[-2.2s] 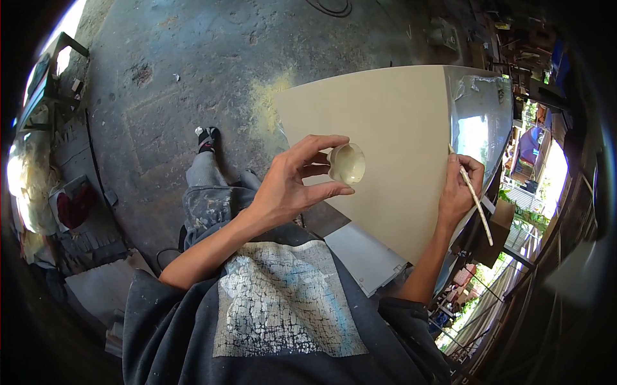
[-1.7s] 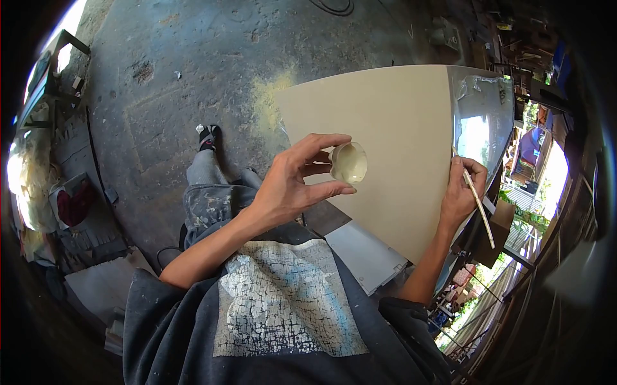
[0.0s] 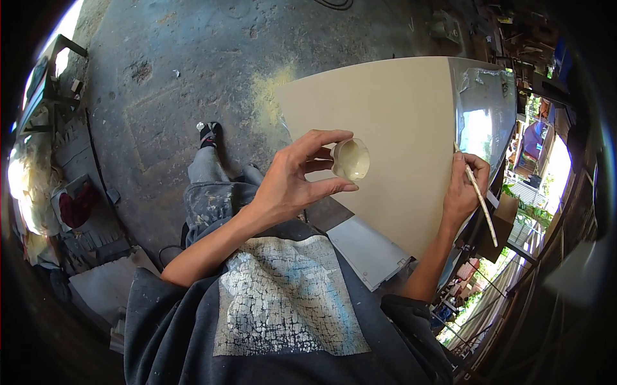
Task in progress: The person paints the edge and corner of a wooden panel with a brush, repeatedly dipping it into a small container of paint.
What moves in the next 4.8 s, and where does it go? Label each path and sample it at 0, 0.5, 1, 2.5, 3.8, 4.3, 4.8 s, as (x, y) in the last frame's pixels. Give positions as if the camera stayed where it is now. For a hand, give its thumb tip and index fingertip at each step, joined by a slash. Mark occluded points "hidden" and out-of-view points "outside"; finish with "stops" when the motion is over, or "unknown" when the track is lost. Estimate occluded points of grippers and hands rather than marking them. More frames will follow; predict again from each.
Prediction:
small round paint cup: (351, 159) (350, 159) (352, 159) (354, 161) (366, 183) (386, 192) (404, 204)
thin white paintbrush: (479, 195) (479, 193) (479, 195) (477, 196) (472, 152) (484, 246) (450, 239)
left hand: (351, 194)/(352, 137) (351, 196)/(351, 137) (352, 195)/(353, 137) (355, 193)/(356, 141) (363, 211)/(366, 158) (381, 219)/(389, 169) (394, 229)/(411, 182)
right hand: (460, 154)/(465, 156) (460, 153)/(465, 154) (460, 155)/(464, 156) (458, 157)/(463, 159) (453, 134)/(479, 124) (482, 224)/(473, 201) (426, 217)/(432, 218)

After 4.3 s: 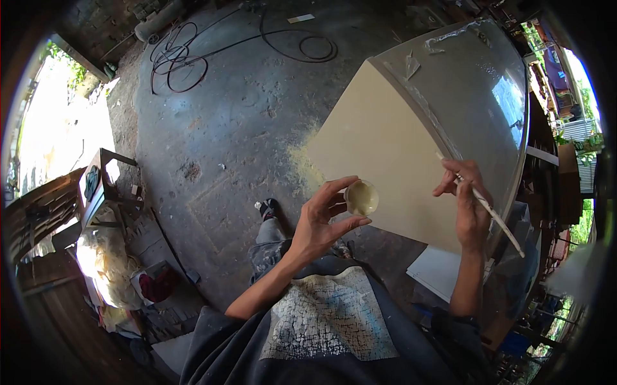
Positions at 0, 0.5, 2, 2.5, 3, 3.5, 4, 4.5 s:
small round paint cup: (362, 198) (379, 201) (370, 195) (380, 192) (361, 183) (360, 181) (349, 174) (330, 166)
thin white paintbrush: (483, 203) (442, 214) (448, 195) (452, 190) (435, 185) (433, 189) (429, 183) (454, 148)
left hand: (366, 223)/(357, 179) (382, 227)/(376, 180) (377, 219)/(368, 177) (387, 217)/(376, 168) (366, 211)/(356, 163) (365, 208)/(353, 162) (355, 201)/(342, 157) (338, 192)/(324, 149)
right hand: (464, 181)/(445, 165) (403, 204)/(411, 202) (419, 195)/(422, 192) (428, 188)/(429, 184) (406, 183)/(409, 182) (405, 188)/(408, 182) (403, 185)/(405, 178) (422, 148)/(426, 141)

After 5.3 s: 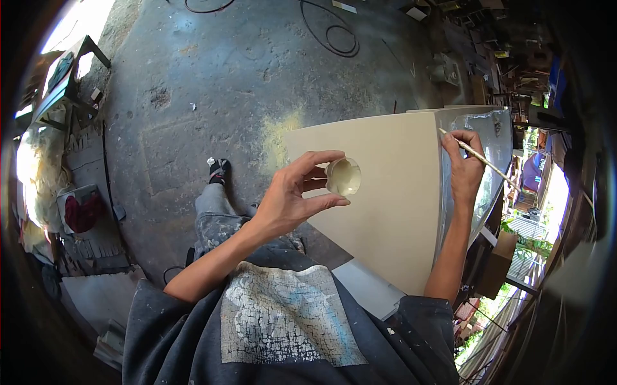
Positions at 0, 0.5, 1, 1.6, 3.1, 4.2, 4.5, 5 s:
thin white paintbrush: (482, 159) (477, 156) (477, 158) (478, 161) (475, 164) (433, 158) (445, 159) (477, 197)
right hand: (448, 135)/(451, 135) (445, 135)/(449, 133) (444, 136)/(448, 135) (445, 139)/(448, 138) (444, 139)/(448, 137) (430, 131)/(456, 123) (449, 127)/(472, 127) (469, 155)/(468, 148)

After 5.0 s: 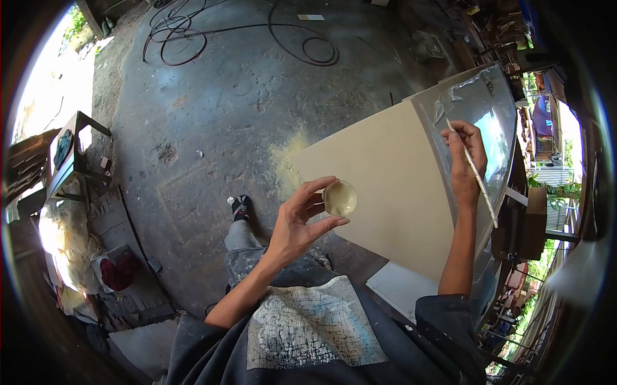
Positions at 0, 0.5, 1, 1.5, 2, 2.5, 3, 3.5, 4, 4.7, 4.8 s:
small round paint cup: (339, 198) (350, 194) (353, 197) (352, 195) (352, 194) (345, 195) stops
thin white paintbrush: (475, 172) (433, 206) (417, 212) (430, 205) (460, 194) (460, 166) (455, 162) (455, 165) (456, 167) stops
left hand: (344, 222)/(335, 181) (355, 221)/(346, 174) (357, 222)/(349, 176) (356, 219)/(348, 175) (357, 220)/(347, 175) (352, 219)/(342, 176) (349, 220)/(339, 175) (350, 217)/(340, 176) (350, 220)/(340, 175) stops
right hand: (453, 132)/(451, 125) (391, 192)/(398, 186) (373, 202)/(380, 196) (393, 202)/(398, 197) (431, 171)/(437, 166) (432, 140)/(439, 139) (429, 137)/(435, 137) (429, 140)/(436, 139) stops

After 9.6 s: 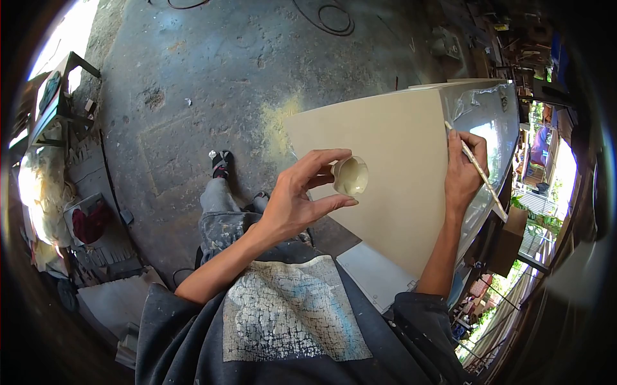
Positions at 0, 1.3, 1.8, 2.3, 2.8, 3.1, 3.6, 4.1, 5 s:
small round paint cup: (351, 175) (343, 191) (348, 219) (369, 248) (383, 265) (387, 265) (390, 251) (381, 236) (367, 208)
thin white paintbrush: (479, 169) (475, 161) (464, 199) (433, 287) (439, 284) (438, 284) (448, 267) (448, 254) (442, 243)
left hand: (353, 204)/(352, 156) (346, 220)/(342, 169) (349, 245)/(346, 199) (368, 270)/(370, 231) (381, 286)/(383, 246) (382, 287)/(385, 245) (386, 274)/(392, 232) (378, 264)/(383, 211) (365, 241)/(366, 185)
right hand: (454, 133)/(459, 137) (464, 126)/(458, 110) (453, 169)/(452, 148) (423, 273)/(427, 247) (412, 275)/(419, 266) (408, 276)/(413, 272) (420, 261)/(426, 256) (422, 246)/(426, 240) (413, 238)/(419, 229)

